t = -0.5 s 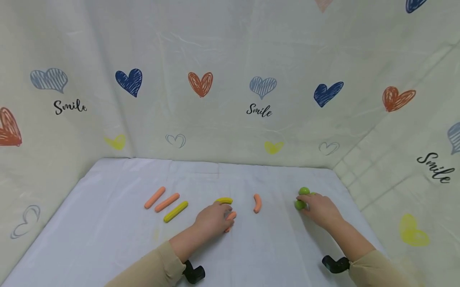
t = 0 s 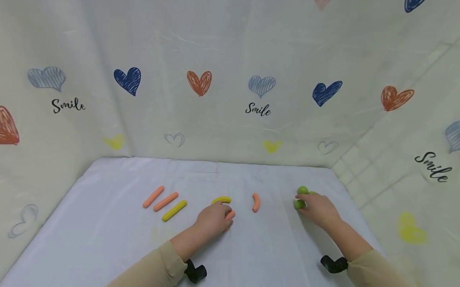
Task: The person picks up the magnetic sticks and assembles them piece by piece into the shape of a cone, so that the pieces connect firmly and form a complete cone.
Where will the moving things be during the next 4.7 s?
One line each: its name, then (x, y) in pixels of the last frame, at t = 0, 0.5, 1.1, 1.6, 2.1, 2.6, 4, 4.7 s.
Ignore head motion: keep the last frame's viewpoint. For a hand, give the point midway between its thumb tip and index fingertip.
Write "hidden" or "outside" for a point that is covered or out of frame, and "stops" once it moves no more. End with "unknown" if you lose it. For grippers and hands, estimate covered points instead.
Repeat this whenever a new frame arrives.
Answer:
pink curved magnetic stick: (230, 217) (230, 216) (221, 216) (217, 214) (219, 216) (219, 217) (215, 223) (215, 223)
green magnetic ball: (299, 204) (298, 202) (281, 210) (254, 211) (235, 213) (233, 214) (226, 216) (226, 215)
left hand: (237, 220) (237, 217) (232, 216) (229, 214) (229, 217) (230, 219) (224, 223) (224, 222)
right hand: (305, 207) (303, 205) (286, 212) (258, 214) (239, 216) (237, 217) (237, 204) (226, 201)

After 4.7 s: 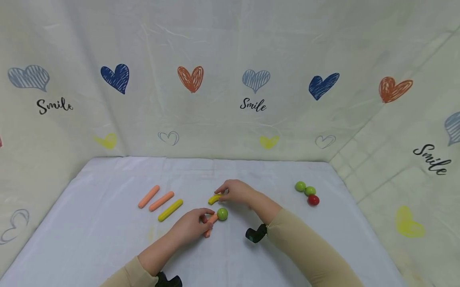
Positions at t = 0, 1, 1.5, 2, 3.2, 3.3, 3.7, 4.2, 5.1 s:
pink curved magnetic stick: (211, 222) (210, 222) (211, 222) (211, 222) (211, 229) (211, 230) (212, 231) (211, 230) (217, 236)
yellow curved magnetic stick: (216, 198) (223, 195) (239, 206) (236, 211) (229, 208) (229, 208) (226, 207) stops
green magnetic ball: (222, 214) (222, 214) (222, 214) (222, 214) (217, 211) (216, 211) (214, 213) (214, 213) (213, 217)
left hand: (220, 221) (221, 221) (221, 221) (221, 221) (219, 220) (218, 220) (217, 223) (219, 211) (222, 219)
right hand: (223, 199) (228, 198) (245, 208) (242, 214) (236, 211) (234, 210) stops

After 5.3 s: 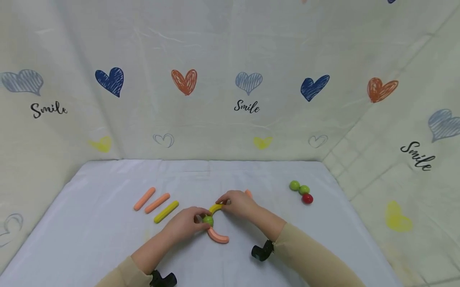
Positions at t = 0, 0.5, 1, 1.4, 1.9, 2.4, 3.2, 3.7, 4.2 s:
green magnetic ball: (294, 186) (294, 186) (294, 186) (294, 186) (294, 186) (294, 185) (292, 181) (279, 182) (246, 196)
left hand: (217, 223) (216, 220) (215, 209) (220, 208) stops
right hand: (225, 207) (222, 205) (233, 198) (260, 188) (293, 180) (298, 184) (296, 181) (283, 182) (250, 197)

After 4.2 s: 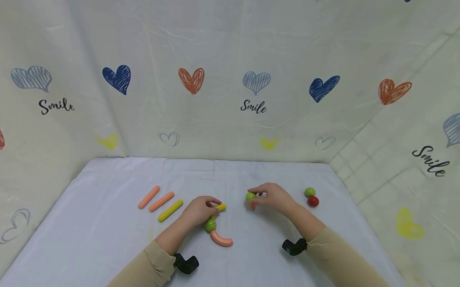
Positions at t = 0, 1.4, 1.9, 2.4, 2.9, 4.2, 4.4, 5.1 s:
pink curved magnetic stick: (221, 241) (221, 241) (228, 241) (232, 240) stops
yellow curved magnetic stick: (218, 208) (216, 210) (216, 212) (212, 216) stops
pink curved magnetic stick: (254, 205) hidden hidden hidden hidden (254, 200) (254, 200) (245, 198)
green magnetic ball: (211, 226) (211, 226) (213, 230) (215, 233) stops
green magnetic ball: (251, 197) (231, 207) (228, 206) (222, 205) stops
right hand: (255, 198) (236, 208) (236, 207) (229, 206) (234, 201) (258, 198) (258, 198) (249, 199)

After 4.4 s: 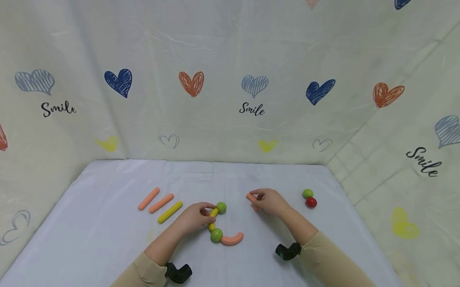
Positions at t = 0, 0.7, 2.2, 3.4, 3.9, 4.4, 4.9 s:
pink curved magnetic stick: (233, 241) (233, 241) (233, 241) (239, 235) (243, 228) stops
pink curved magnetic stick: (253, 200) (244, 198) (234, 202) (228, 199) (224, 198) stops
green magnetic ball: (216, 235) (216, 235) (216, 235) (222, 236) (228, 234) stops
left hand: (222, 216) (222, 216) (223, 211) (229, 207) (226, 206) (225, 206) (226, 200)
right hand: (256, 199) (248, 200) (244, 202) (237, 201) (233, 199) (233, 198) (241, 193)

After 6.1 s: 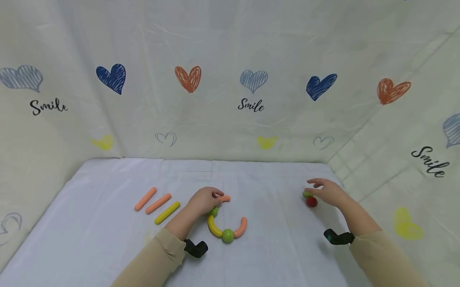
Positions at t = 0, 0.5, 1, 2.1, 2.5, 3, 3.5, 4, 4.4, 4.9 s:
green magnetic ball: (307, 194) (308, 192) (309, 187) (267, 192) (247, 199) (235, 202) stops
right hand: (313, 188) (313, 192) (313, 187) (272, 193) (253, 202) (241, 204) (240, 202) (243, 202) (250, 211) (253, 224)

